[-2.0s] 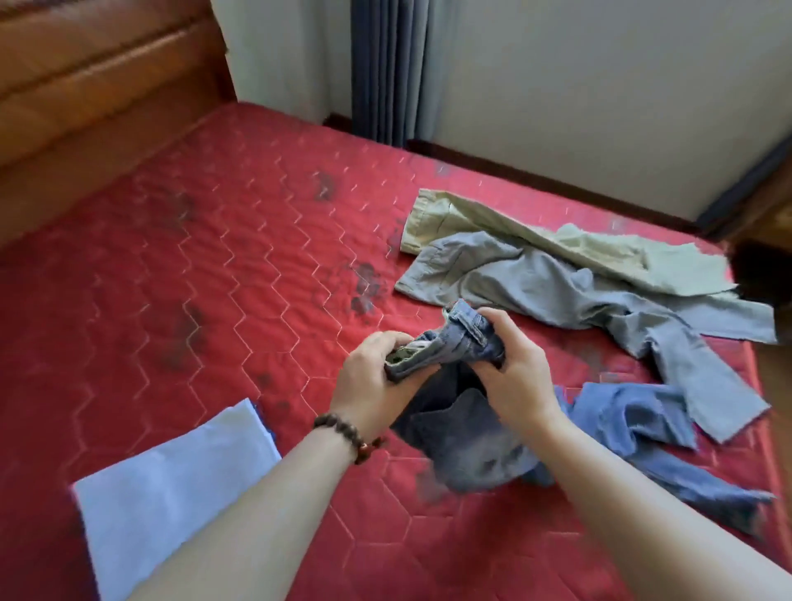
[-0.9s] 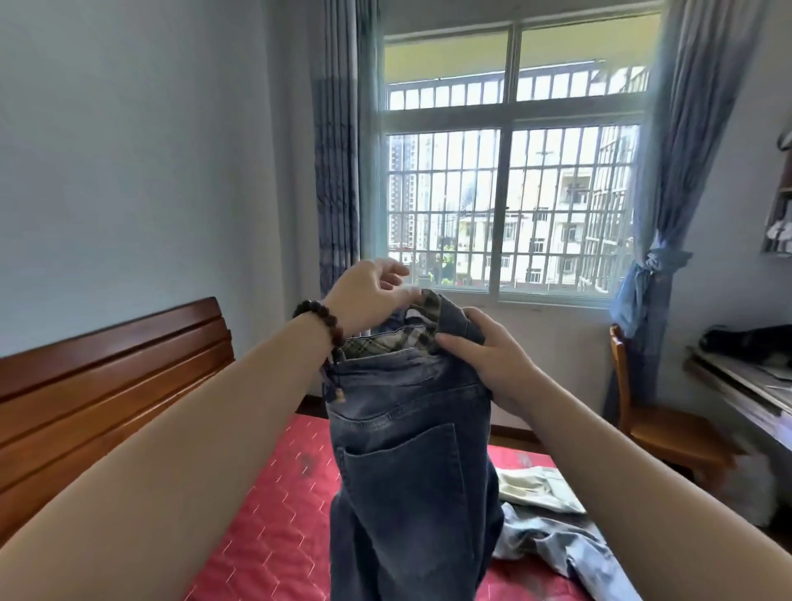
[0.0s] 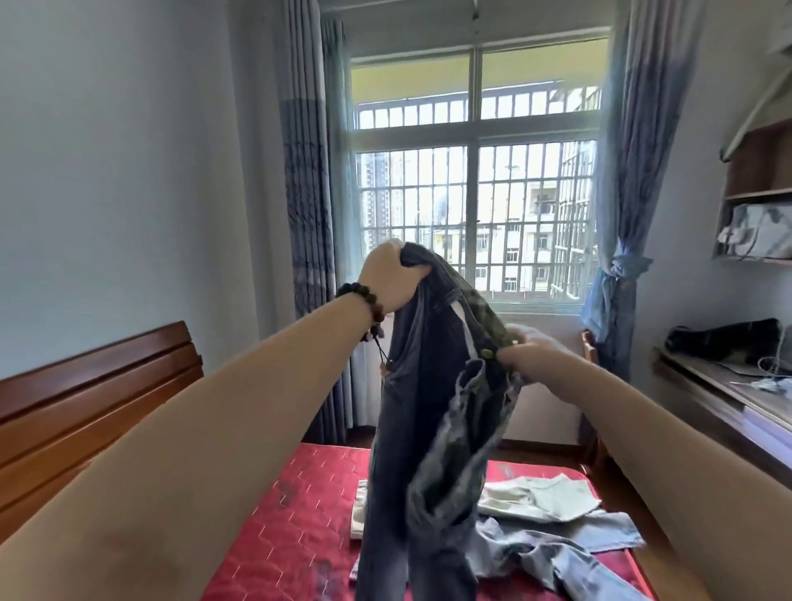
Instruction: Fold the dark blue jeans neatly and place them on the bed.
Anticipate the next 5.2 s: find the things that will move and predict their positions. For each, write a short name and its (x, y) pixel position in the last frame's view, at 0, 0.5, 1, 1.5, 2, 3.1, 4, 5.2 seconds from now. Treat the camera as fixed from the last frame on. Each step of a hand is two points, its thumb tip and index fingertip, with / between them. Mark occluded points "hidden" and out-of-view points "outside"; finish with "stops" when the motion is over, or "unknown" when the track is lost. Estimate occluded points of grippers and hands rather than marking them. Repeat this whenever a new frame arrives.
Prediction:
dark blue jeans: (427, 434) (369, 424) (324, 439) (364, 413) (370, 493) hidden hidden hidden
left hand: (428, 262)/(419, 260) (351, 224)/(331, 229) (253, 234)/(241, 239) (203, 258)/(208, 267) (349, 296)/(353, 317) unknown
right hand: (493, 360)/(481, 350) (478, 408)/(467, 400) (453, 409)/(452, 407) (490, 262)/(487, 262) (378, 280)/(382, 302) unknown

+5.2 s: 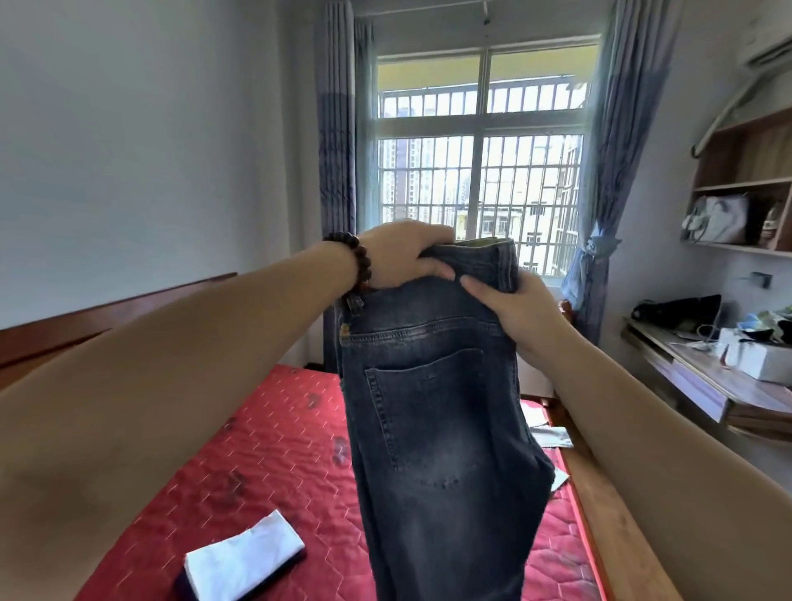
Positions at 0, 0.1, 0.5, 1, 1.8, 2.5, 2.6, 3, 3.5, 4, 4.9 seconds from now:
dark blue jeans: (439, 440) (438, 439) (449, 445) (445, 481) (407, 508) (395, 470) (396, 465) (411, 490) (421, 542) (420, 510) (419, 523)
left hand: (455, 272)/(444, 261) (438, 270)/(423, 254) (356, 295)/(379, 303) (396, 311)/(401, 306) (355, 338)/(356, 353) (375, 387)/(368, 386) (377, 389)/(370, 390) (396, 422)/(387, 419) (402, 503)/(392, 501) (400, 469)/(394, 471) (406, 551)/(407, 537)
right hand: (458, 279)/(463, 270) (462, 278)/(467, 269) (471, 289)/(475, 281) (489, 383)/(481, 369) (448, 397)/(433, 390) (428, 398)/(433, 397) (426, 398)/(433, 399) (434, 433)/(446, 436) (446, 509)/(465, 506) (447, 472)/(451, 470) (413, 549)/(417, 536)

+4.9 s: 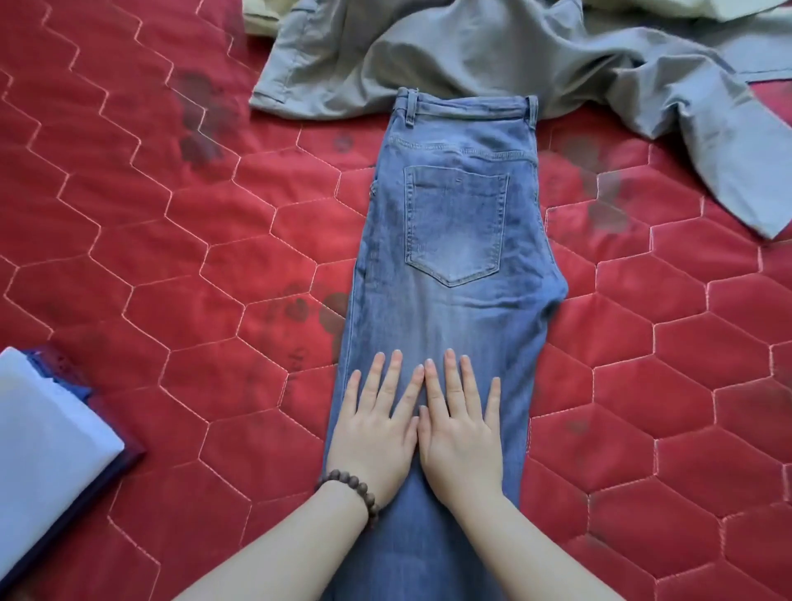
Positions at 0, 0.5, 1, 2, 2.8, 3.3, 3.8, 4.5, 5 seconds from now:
dark blue jeans: (443, 335) (425, 454) (408, 573) outside outside (401, 545) (418, 446) (424, 383) (426, 356)
left hand: (413, 414)/(412, 368) outside/(386, 549) outside outside outside outside (344, 448)/(331, 444) (356, 297)/(351, 314) (360, 250)/(348, 260)
right hand: (428, 406)/(436, 364) outside/(418, 549) outside outside outside outside (466, 479)/(490, 466) (525, 331)/(535, 339) (536, 305)/(548, 321)

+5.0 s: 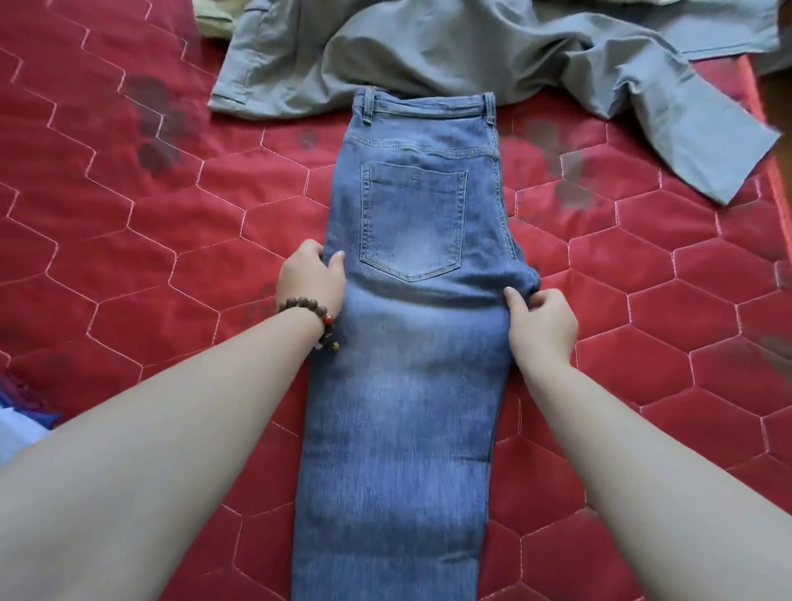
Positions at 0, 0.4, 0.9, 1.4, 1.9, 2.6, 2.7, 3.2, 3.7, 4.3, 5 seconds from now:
dark blue jeans: (411, 347) (414, 330) (418, 323) (441, 286) (439, 266) (445, 271) (442, 261) (436, 285) (422, 360) (416, 370) (402, 479)
left hand: (334, 246)/(323, 257) (344, 205)/(332, 226) (400, 248)/(384, 205) (400, 253)/(383, 208) (401, 255)/(384, 210) (401, 258)/(384, 210) (401, 257)/(384, 210) (401, 254)/(382, 208) (408, 288)/(401, 249) (397, 465)/(392, 414) outside
right hand: (514, 285)/(527, 300) (483, 228)/(500, 232) (409, 242)/(409, 209) (377, 122)/(379, 74) (407, 148)/(402, 137) (382, 110)/(408, 87) (386, 126)/(388, 105) (438, 152)/(446, 116) (415, 294)/(418, 255) (414, 456)/(423, 407) outside

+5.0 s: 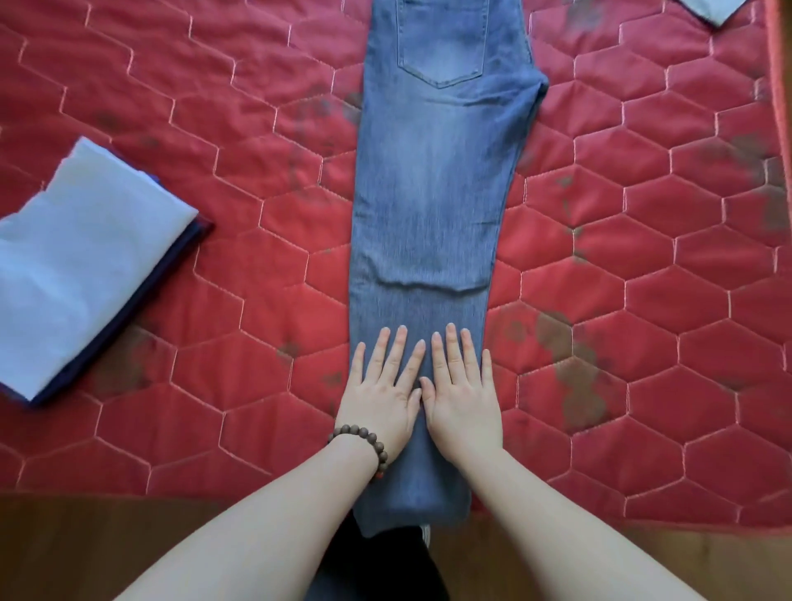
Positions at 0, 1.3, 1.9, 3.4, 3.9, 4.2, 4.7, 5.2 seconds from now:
dark blue jeans: (433, 211) (430, 257) (423, 263) (414, 298) (416, 309) (419, 309) (418, 304) (423, 272)
left hand: (414, 385)/(411, 344) (391, 463)/(379, 473) (356, 441)/(343, 427) (411, 516)/(392, 427) (328, 407)/(361, 378) (350, 437)/(374, 415) (355, 412)/(333, 440) (372, 357)/(372, 344)
right hand: (430, 376)/(445, 337) (450, 461)/(462, 465) (475, 453)/(479, 445) (400, 428)/(413, 383) (491, 434)/(478, 389) (469, 463)/(436, 441) (446, 421)/(455, 446) (451, 376)/(462, 347)

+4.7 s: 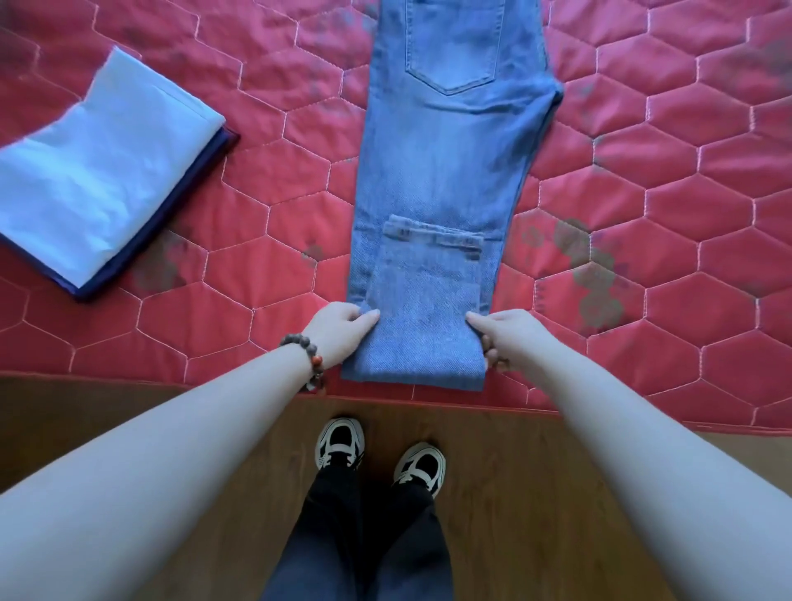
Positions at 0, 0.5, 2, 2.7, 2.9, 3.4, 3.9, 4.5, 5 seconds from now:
dark blue jeans: (439, 180) (446, 132) (448, 68) (441, 82) (439, 87) (441, 89) (451, 79) (454, 16) (451, 41)
left hand: (376, 313)/(355, 340) (394, 239)/(394, 230) (374, 138)/(379, 155) (370, 236)/(362, 235) (361, 246)/(353, 247) (379, 245)/(376, 264) (371, 232)/(368, 246) (414, 66)/(425, 51) (358, 152)/(372, 177)
right hand: (464, 317)/(473, 337) (470, 263)/(481, 239) (478, 145)/(478, 173) (468, 251)/(467, 256) (471, 258)/(474, 266) (464, 261)/(468, 269) (474, 247)/(475, 259) (500, 72)/(499, 55) (485, 153)/(482, 173)

